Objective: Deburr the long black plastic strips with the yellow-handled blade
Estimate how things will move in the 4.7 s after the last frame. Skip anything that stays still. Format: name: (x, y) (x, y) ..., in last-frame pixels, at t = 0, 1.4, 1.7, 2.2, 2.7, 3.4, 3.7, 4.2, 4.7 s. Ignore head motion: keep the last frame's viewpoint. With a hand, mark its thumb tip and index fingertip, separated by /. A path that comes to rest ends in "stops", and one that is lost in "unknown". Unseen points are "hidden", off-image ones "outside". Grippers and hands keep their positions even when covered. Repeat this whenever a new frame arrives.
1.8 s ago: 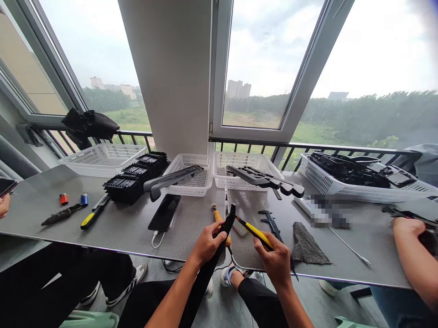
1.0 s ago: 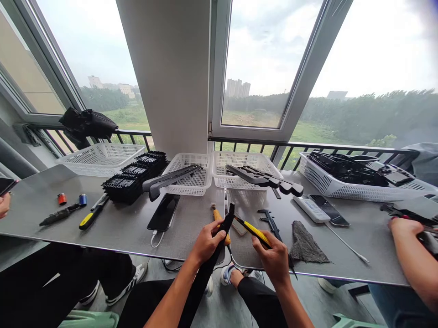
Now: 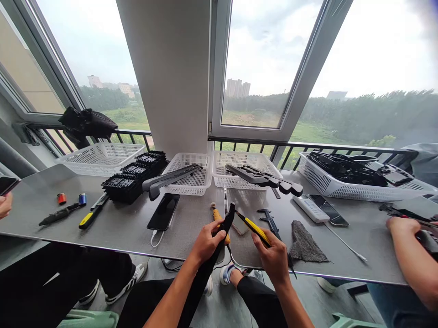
long black plastic strip: (207, 269) (209, 261) stops
yellow-handled blade: (255, 229) (248, 236) (247, 235) (249, 235) (246, 235) (246, 234) (245, 234) (251, 229) (248, 236)
left hand: (226, 233)/(229, 222) (222, 228)/(226, 217) (223, 229)/(226, 217) (225, 227)/(226, 217) (225, 225)/(225, 216) (222, 225)/(224, 215) (224, 226)/(225, 215) stops
right hand: (253, 234)/(252, 231) (248, 240)/(245, 240) (248, 240)/(246, 240) (249, 240)/(246, 239) (248, 241)/(245, 239) (247, 240)/(244, 237) (246, 239)/(242, 234) (248, 234)/(245, 228) (248, 238)/(247, 241)

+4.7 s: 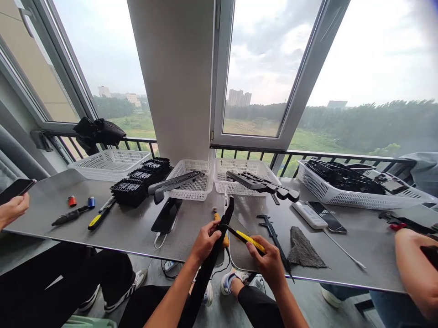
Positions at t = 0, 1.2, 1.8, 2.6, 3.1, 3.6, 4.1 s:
yellow-handled blade: (247, 240) (256, 233) (256, 233) (257, 233) (258, 233) (256, 235) (253, 238)
right hand: (247, 242)/(247, 246) (259, 234)/(254, 242) (256, 235)/(252, 234) (257, 235)/(254, 235) (260, 235)/(256, 236) (257, 236)/(253, 237) (252, 238)/(249, 239)

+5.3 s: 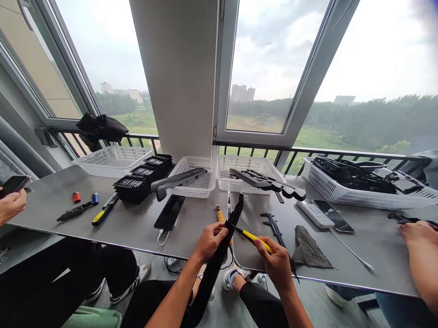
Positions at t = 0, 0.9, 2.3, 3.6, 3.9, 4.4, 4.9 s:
long black plastic strip: (219, 254) (221, 252) (221, 247) (229, 246) stops
left hand: (229, 229)/(230, 230) (229, 230)/(231, 225) (225, 224)/(226, 218) (225, 222)/(220, 211) stops
right hand: (255, 239)/(252, 244) (256, 240)/(252, 239) (253, 242)/(250, 247) (247, 247)/(251, 255) (247, 248)/(253, 255) (250, 254)/(243, 249) (252, 251)/(244, 247)

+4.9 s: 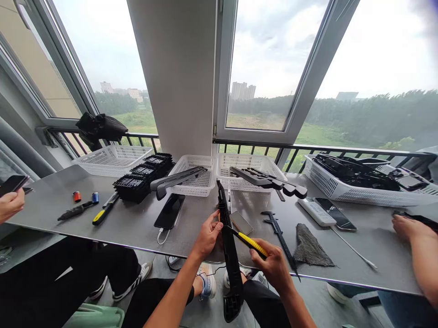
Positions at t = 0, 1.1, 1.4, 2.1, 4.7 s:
long black plastic strip: (229, 244) (224, 243) (225, 242) (222, 243) (228, 194)
yellow-handled blade: (249, 241) (250, 241) (249, 241) (249, 241) (248, 194)
left hand: (225, 222)/(222, 211) (223, 223)/(224, 216) (225, 223)/(226, 217) (224, 222)/(226, 214) (223, 187)/(226, 199)
right hand: (252, 250)/(245, 245) (252, 250)/(247, 249) (252, 249)/(246, 248) (251, 250)/(246, 248) (244, 191)/(244, 197)

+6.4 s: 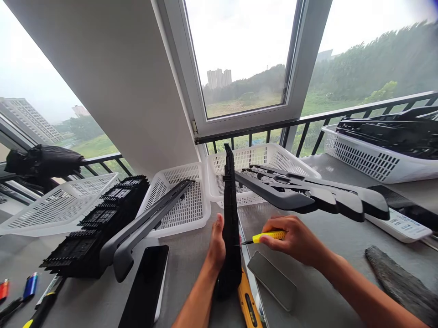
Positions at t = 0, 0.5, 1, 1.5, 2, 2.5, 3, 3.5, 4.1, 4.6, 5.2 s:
long black plastic strip: hidden hidden (235, 222) (236, 223) (237, 225) (233, 219) (230, 213) (235, 215) (237, 216) (227, 215) (221, 202)
yellow-handled blade: (267, 237) (267, 244) (264, 235) (265, 236) (266, 228) (265, 235) (266, 238) (270, 221) (273, 218) (266, 240) (266, 228)
right hand: (257, 236)/(266, 243) (255, 242)/(269, 251) (257, 235)/(261, 237) (258, 235)/(264, 239) (258, 228)/(261, 234) (258, 234)/(264, 239) (256, 235)/(267, 243) (263, 218)/(266, 225) (266, 216)/(269, 223) (256, 239)/(267, 246) (258, 225)/(262, 232)

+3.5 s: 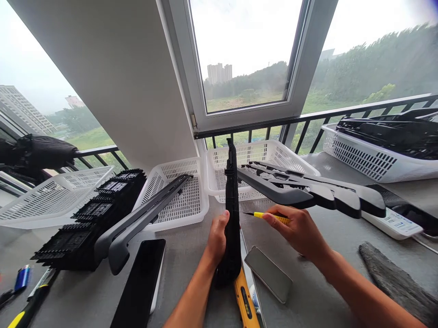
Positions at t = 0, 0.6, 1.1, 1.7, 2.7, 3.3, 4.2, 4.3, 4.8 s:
long black plastic strip: (233, 210) (236, 212) (225, 210) (220, 198) (220, 177) (231, 171) (229, 172) stops
yellow-handled blade: (268, 217) (270, 214) (263, 236) (264, 224) (266, 217) (264, 219) (262, 223) stops
left hand: (226, 207)/(238, 227) (231, 209)/(244, 228) (218, 205)/(233, 218) (219, 206)/(234, 215) (239, 224)/(238, 206) (229, 210)/(237, 216) (228, 210)/(237, 214) (229, 210)/(237, 215) (232, 210)/(236, 213)
right hand: (261, 213)/(264, 221) (264, 212)/(267, 220) (254, 234)/(264, 242) (255, 221)/(260, 228) (260, 212)/(261, 218) (257, 214)/(264, 229) (254, 223)/(268, 236) stops

